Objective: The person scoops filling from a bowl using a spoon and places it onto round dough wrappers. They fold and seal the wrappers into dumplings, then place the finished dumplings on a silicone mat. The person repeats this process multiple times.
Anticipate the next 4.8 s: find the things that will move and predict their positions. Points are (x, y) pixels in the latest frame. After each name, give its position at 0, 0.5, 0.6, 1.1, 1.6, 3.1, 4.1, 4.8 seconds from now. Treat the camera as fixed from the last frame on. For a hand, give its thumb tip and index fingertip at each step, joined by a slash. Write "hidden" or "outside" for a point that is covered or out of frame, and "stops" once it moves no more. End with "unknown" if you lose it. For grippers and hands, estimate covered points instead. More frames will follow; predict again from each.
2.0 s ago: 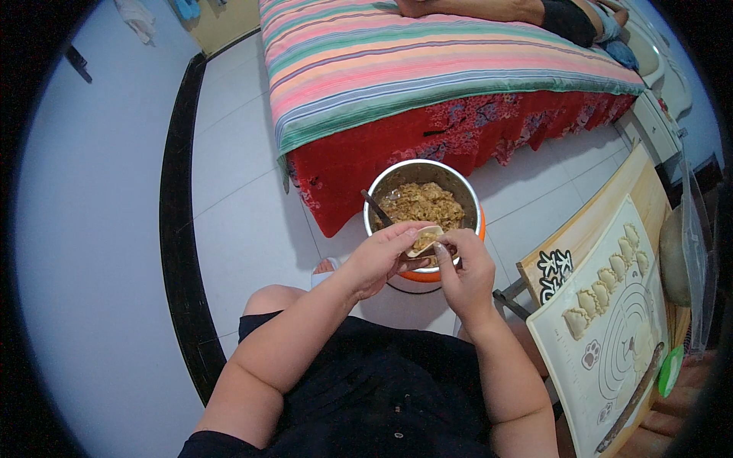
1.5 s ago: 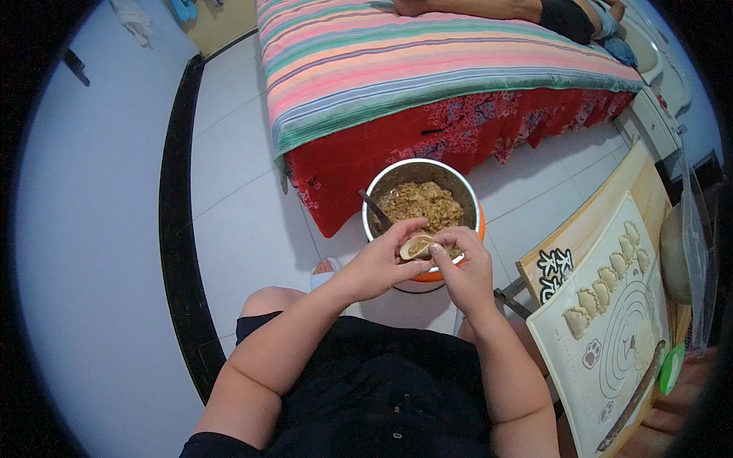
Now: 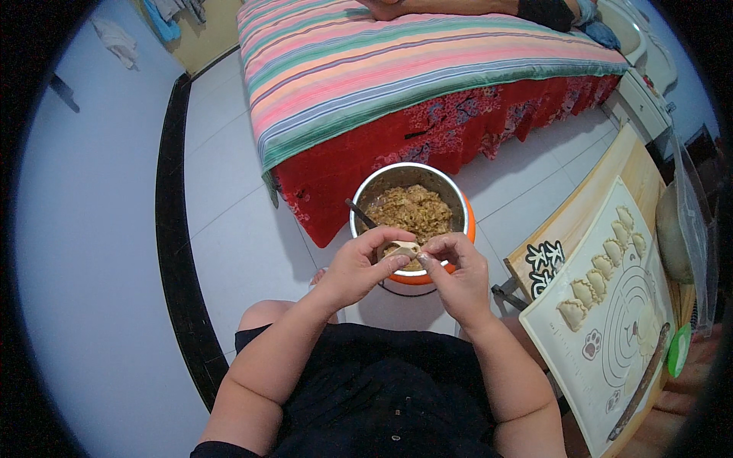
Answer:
left hand: (404, 259)/(410, 238) (404, 260)/(410, 239) (407, 261)/(411, 239) (407, 266)/(412, 243) (400, 257)/(397, 236) (412, 263)/(415, 240) (420, 267)/(426, 246) (417, 270)/(425, 249)

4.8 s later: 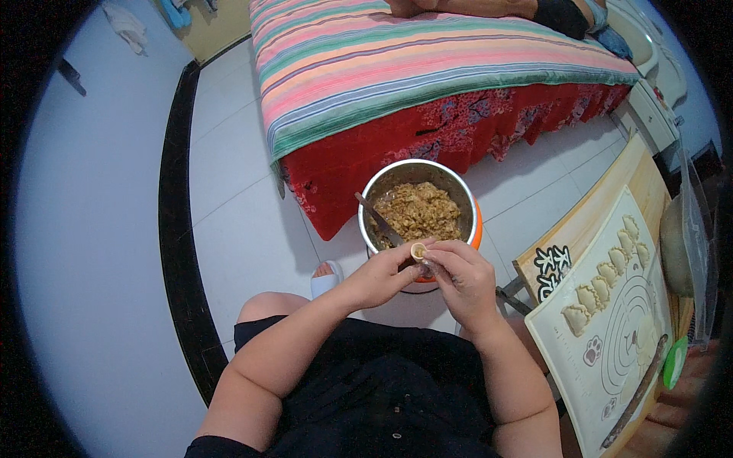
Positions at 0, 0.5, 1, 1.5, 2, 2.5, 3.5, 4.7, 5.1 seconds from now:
pleated dumpling: (419, 252) (422, 250) (424, 255) (424, 259) (425, 273) (423, 274) (422, 261) (418, 251) (422, 254)
left hand: (424, 267)/(433, 246) (425, 263)/(436, 252) (425, 266)/(435, 255) (422, 254)/(433, 248) (427, 265)/(438, 256) (427, 264)/(436, 253) (417, 247)/(428, 237) (423, 256)/(428, 233) (426, 260)/(433, 237)
right hand: (433, 262)/(429, 251) (437, 259)/(441, 240) (432, 260)/(430, 249) (442, 254)/(443, 238) (436, 258)/(437, 241) (434, 256)/(435, 239) (435, 257)/(440, 228) stops

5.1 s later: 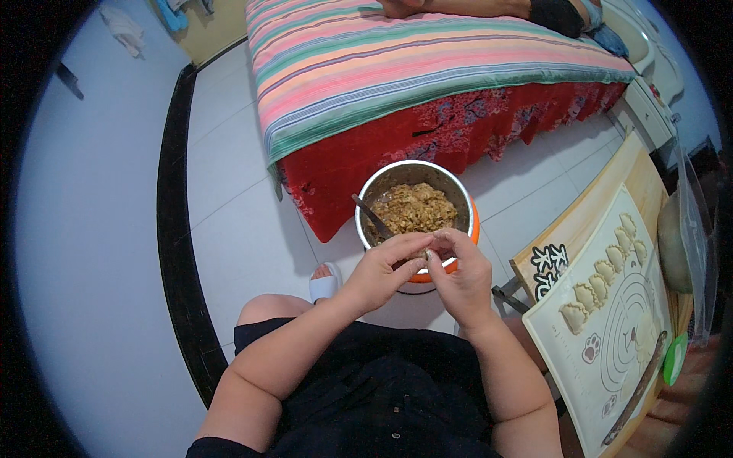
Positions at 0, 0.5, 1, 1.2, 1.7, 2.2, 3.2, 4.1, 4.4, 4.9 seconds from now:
pleated dumpling: (419, 254) (417, 254) (415, 253) (421, 254) (426, 288) (592, 322) (636, 265) stops
round dough wrapper / dumpling: hidden hidden hidden hidden hidden hidden (640, 313) (632, 333) (485, 284) (424, 262)
left hand: (424, 261)/(430, 238) (422, 258)/(429, 238) (421, 255)/(425, 240) (415, 245)/(427, 239) (417, 245)/(439, 251) (492, 307)/(504, 294) (465, 276)/(475, 267) (464, 283)/(476, 268) (447, 265)/(454, 239) (421, 259)/(424, 244)
right hand: (432, 254)/(440, 230) (434, 252)/(440, 230) (433, 253)/(439, 230) (431, 256)/(438, 231) (428, 301)/(428, 272) (586, 333)/(596, 308) (638, 318)/(641, 303) (658, 320)/(652, 301) (512, 258)/(493, 224) (448, 224)/(420, 214)

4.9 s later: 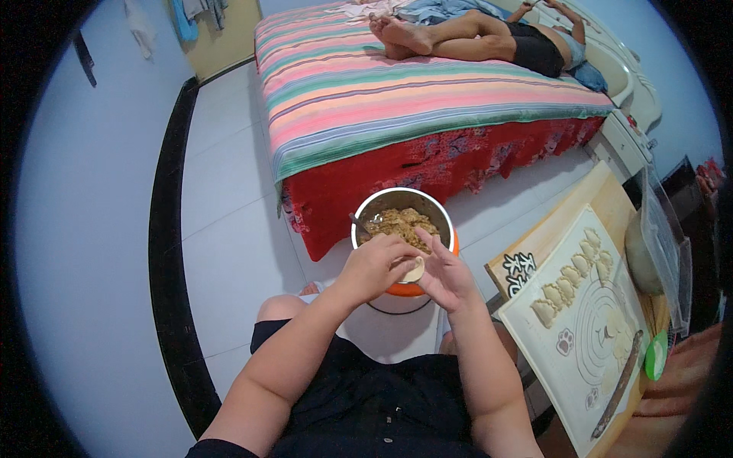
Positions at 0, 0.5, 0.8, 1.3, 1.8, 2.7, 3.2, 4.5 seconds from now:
round dough wrapper / dumpling: (412, 269) (418, 246) (420, 245) (416, 253) (403, 251) (444, 233) (450, 235) (453, 235)
flat metal filling spoon: (360, 226) (360, 226) (360, 226) (360, 226) (360, 226) (360, 226) (383, 247) (384, 245)
left hand: (410, 266)/(413, 254) (412, 242)/(410, 226) (411, 236)/(413, 228) (413, 240)/(415, 236) (397, 234)/(400, 237) (357, 207)/(343, 195) (379, 231)/(374, 229) (363, 226)/(368, 233)
right hand: (434, 236)/(410, 229) (427, 239)/(420, 233) (431, 238)/(425, 234) (430, 241)/(423, 245) (418, 249)/(416, 235) (461, 229)/(448, 222) (455, 233)/(451, 224) (453, 238)/(453, 229)

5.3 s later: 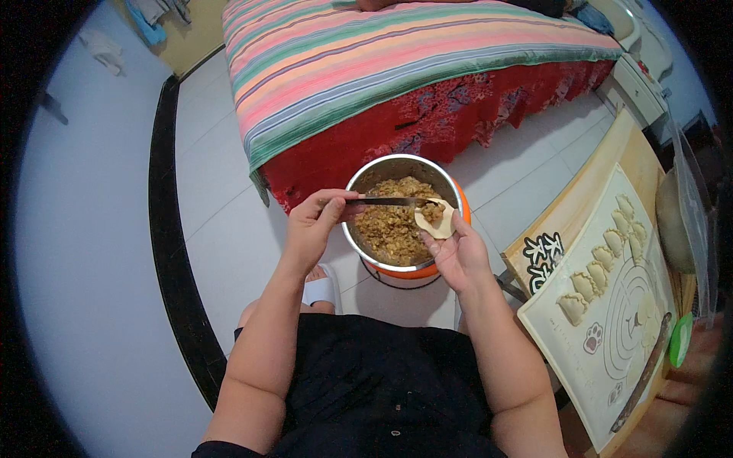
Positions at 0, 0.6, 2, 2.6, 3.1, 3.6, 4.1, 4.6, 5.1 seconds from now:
round dough wrapper / dumpling: (435, 219) (431, 220) (450, 218) (409, 244) (392, 226) (401, 233) (395, 227) stops
flat metal filling spoon: (389, 202) (385, 215) (368, 231) (339, 219) stops
left hand: (341, 198)/(353, 195) (331, 196)/(346, 197) (343, 213)/(345, 213) (392, 216)/(414, 219) (379, 209)/(401, 209) (391, 219)/(414, 221) (398, 233)/(402, 214) (400, 238)/(402, 219) (391, 234)/(396, 217)
right hand: (458, 210)/(437, 203) (466, 201)/(435, 198) (480, 203)/(451, 201) (425, 218)/(404, 218) (414, 250)/(407, 227) (418, 237)/(422, 228) (421, 238)/(426, 222) (421, 241)/(424, 225) (417, 245)/(416, 231)

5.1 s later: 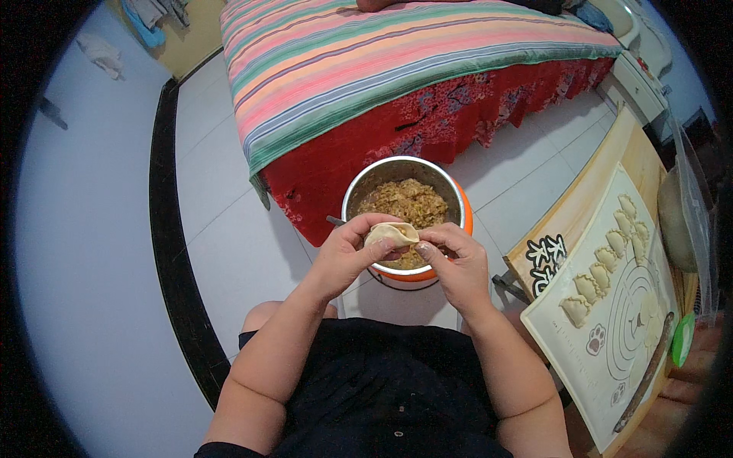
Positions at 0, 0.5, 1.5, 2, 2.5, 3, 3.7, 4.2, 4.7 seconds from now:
round dough wrapper / dumpling: (393, 235) (388, 235) (394, 248) (396, 250) (397, 249) (403, 230) (407, 244) stops
left hand: (392, 238)/(397, 220) (391, 240)/(397, 220) (400, 255)/(405, 235) (404, 259)/(407, 235) (401, 257)/(403, 234) (404, 245)/(406, 221) (406, 254)/(410, 228) stops

